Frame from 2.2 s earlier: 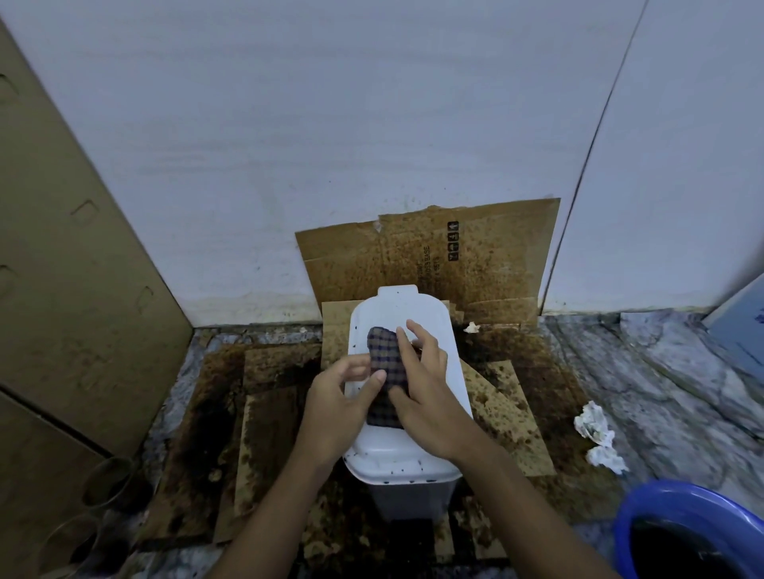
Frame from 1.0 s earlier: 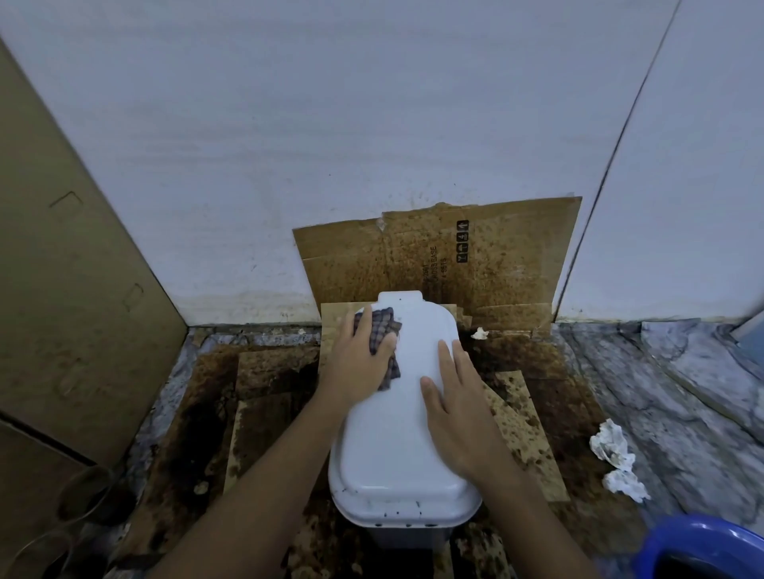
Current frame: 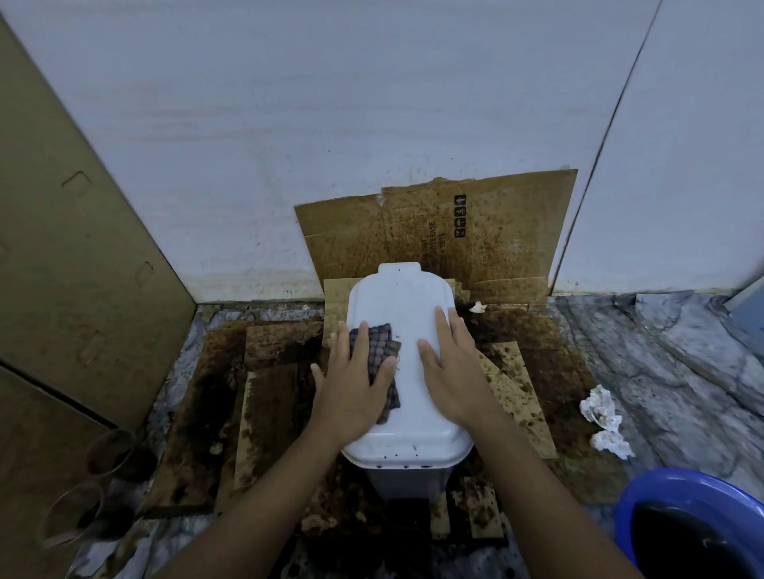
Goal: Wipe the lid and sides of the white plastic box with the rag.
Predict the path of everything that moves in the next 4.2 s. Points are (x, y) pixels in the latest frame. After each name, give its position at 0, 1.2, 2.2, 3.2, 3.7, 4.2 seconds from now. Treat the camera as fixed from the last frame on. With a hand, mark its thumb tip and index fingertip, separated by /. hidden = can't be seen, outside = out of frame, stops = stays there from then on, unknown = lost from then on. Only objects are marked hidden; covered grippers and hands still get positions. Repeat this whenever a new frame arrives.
white plastic lidded bin: (405, 380) (423, 378) (466, 378) (487, 379) (495, 378) (488, 377)
dark checkered rag: (374, 370) (382, 375) (454, 378) (479, 354) (472, 301) (482, 359)
left hand: (391, 354)/(362, 319) (389, 349)/(374, 319) (452, 351)/(434, 323) (482, 334)/(459, 307) (473, 286)/(456, 263) (483, 337)/(471, 305)
right hand: (421, 339)/(440, 305) (430, 338)/(445, 304) (493, 343)/(495, 309) (521, 346)/(519, 312) stops

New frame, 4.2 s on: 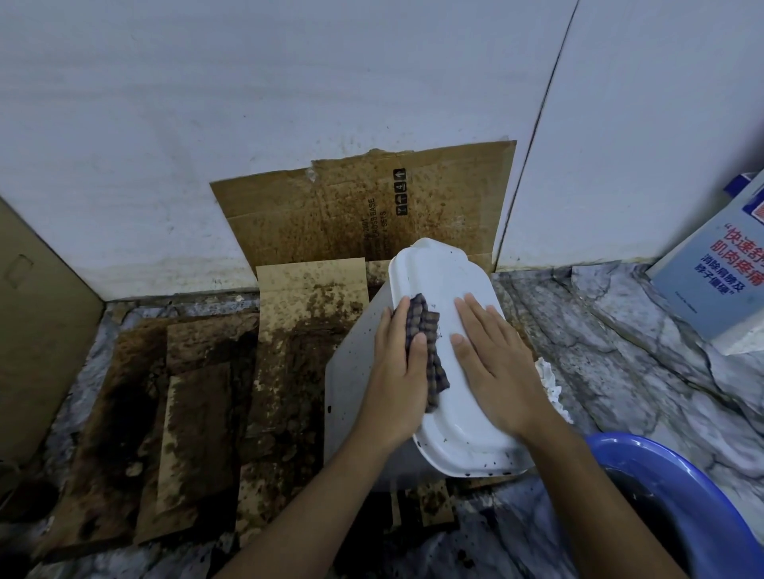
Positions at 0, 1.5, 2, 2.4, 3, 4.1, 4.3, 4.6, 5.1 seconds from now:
white plastic lidded bin: (430, 367) (425, 372) (421, 372) (417, 374) (418, 370) (418, 371) (414, 370) (416, 372) (422, 371)
dark checkered rag: (420, 351) (425, 410) (420, 418) (420, 411) (341, 443) (355, 421) (344, 429) (383, 405) (421, 345)
left hand: (420, 327)/(407, 291) (414, 383)/(405, 341) (415, 398)/(400, 363) (417, 396)/(404, 361) (338, 430)/(330, 410) (351, 409)/(341, 387) (341, 416)/(331, 395) (379, 390)/(367, 363) (420, 329)/(404, 302)
right hand: (460, 335)/(459, 296) (456, 331)/(449, 296) (450, 341)/(460, 295) (458, 343)/(463, 295) (449, 342)/(455, 295) (448, 346)/(455, 297) (445, 346)/(450, 297) (449, 346)/(454, 298) (456, 347)/(462, 298)

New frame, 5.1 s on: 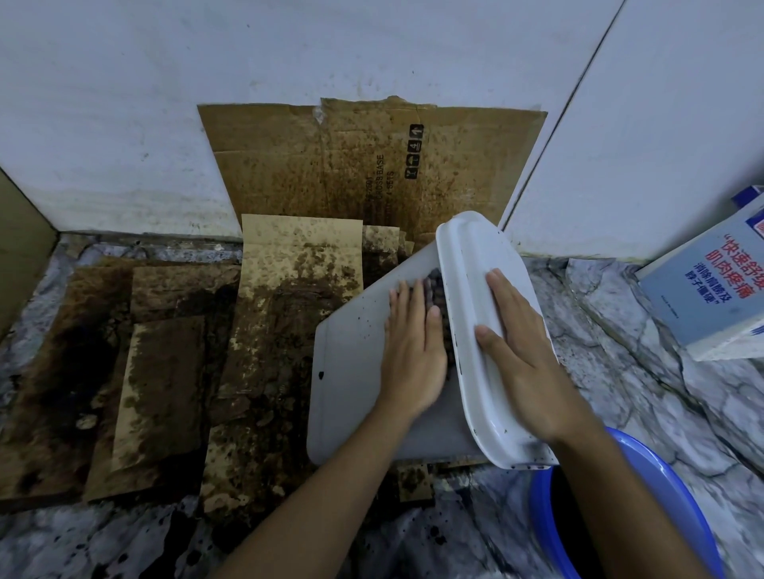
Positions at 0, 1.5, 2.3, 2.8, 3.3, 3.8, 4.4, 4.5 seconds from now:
dark checkered rag: (432, 320) (389, 302) (345, 332) (331, 364) (349, 411) (383, 391) (451, 352) (453, 354)
left hand: (434, 302)/(417, 271) (387, 285)/(381, 266) (342, 319)/(338, 305) (330, 354)/(322, 337) (349, 395)/(341, 368) (370, 377)/(371, 352) (444, 322)/(439, 284) (459, 327)/(448, 284)
right hand: (482, 326)/(490, 273) (480, 325)/(487, 270) (481, 324)/(490, 271) (476, 324)/(484, 270) (471, 324)/(479, 268) (467, 322)/(479, 269) (475, 303)/(466, 268) (481, 304)/(472, 272)

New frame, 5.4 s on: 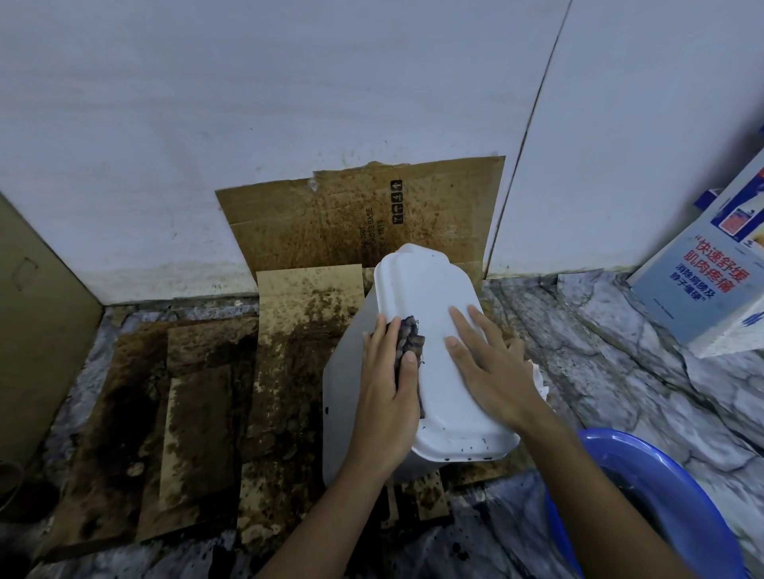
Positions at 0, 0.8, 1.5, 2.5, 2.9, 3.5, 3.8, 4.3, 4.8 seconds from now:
white plastic lidded bin: (418, 368) (418, 365) (410, 371) (408, 370) (401, 370) (399, 370) (388, 371) (371, 368) (361, 372)
dark checkered rag: (406, 358) (394, 269) (400, 361) (375, 293) (367, 353) (372, 370) (367, 369) (357, 383) (341, 386)
left hand: (417, 350)/(401, 312) (394, 263)/(385, 247) (410, 362)/(390, 321) (378, 287)/(370, 261) (378, 344)/(363, 304) (379, 367)/(375, 311) (406, 373)/(388, 321) (330, 292)/(309, 288) (315, 302)/(297, 286)
right hand: (453, 337)/(454, 305) (446, 342)/(451, 306) (443, 344)/(450, 306) (418, 340)/(432, 303) (415, 340)/(422, 305) (420, 344)/(422, 309) (418, 342)/(419, 309) (408, 343)/(418, 312) (388, 340)/(399, 305)

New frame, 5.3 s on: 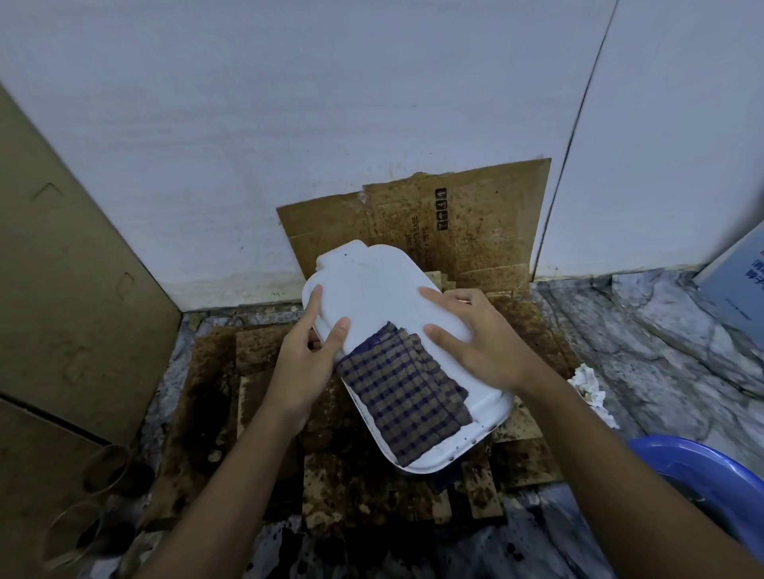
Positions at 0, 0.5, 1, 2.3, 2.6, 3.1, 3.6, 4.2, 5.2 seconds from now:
white plastic lidded bin: (403, 358) (381, 385) (364, 383) (365, 371) (363, 370) (365, 368) (347, 369) (349, 366) (338, 370)
dark checkered rag: (401, 392) (403, 395) (397, 406) (398, 376) (385, 370) (395, 365) (385, 363) (386, 352) (391, 323)
left hand: (346, 319)/(319, 283) (329, 363)/(285, 327) (321, 394)/(273, 360) (346, 320)/(329, 293) (342, 323)/(329, 296) (337, 328)/(326, 299) (311, 335)/(303, 305) (362, 309)/(362, 288) (354, 334)/(350, 298)
right hand: (429, 325)/(425, 288) (401, 329)/(383, 302) (380, 339)/(362, 316) (426, 327)/(428, 300) (385, 354)/(393, 321) (404, 347)/(416, 314) (390, 355)/(398, 323) (395, 348)/(419, 311) (401, 313)/(407, 296)

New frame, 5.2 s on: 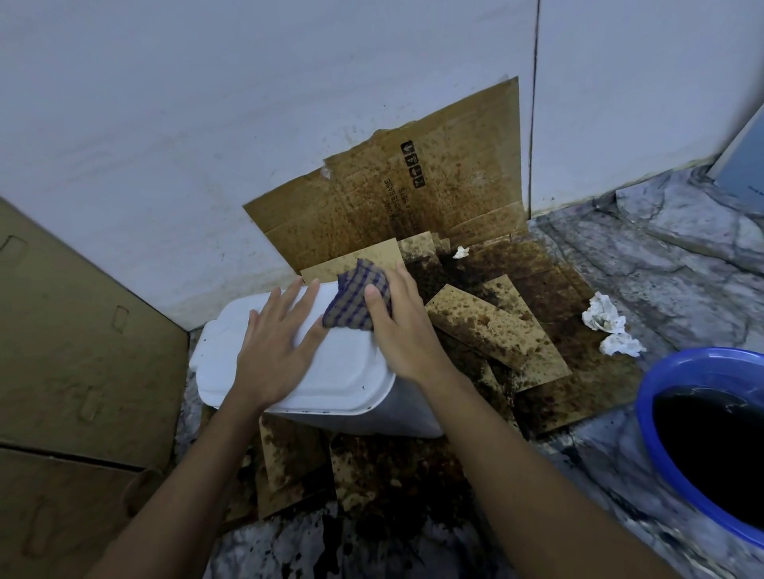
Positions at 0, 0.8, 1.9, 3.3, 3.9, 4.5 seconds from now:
white plastic lidded bin: (318, 358) (309, 360) (310, 362) (298, 366) (297, 365) (289, 357)
dark checkered rag: (362, 297) (355, 330) (353, 372) (331, 326) (335, 317) (313, 297)
left hand: (323, 317)/(316, 280) (312, 318)/(304, 280) (317, 314)/(307, 279) (284, 322)/(279, 287) (285, 321)/(279, 285) (279, 304)/(277, 278)
right hand: (368, 284)/(377, 265) (364, 326)/(393, 296) (358, 374)/(397, 337) (336, 325)/(355, 285) (341, 310)/(358, 277) (324, 291)/(330, 262)

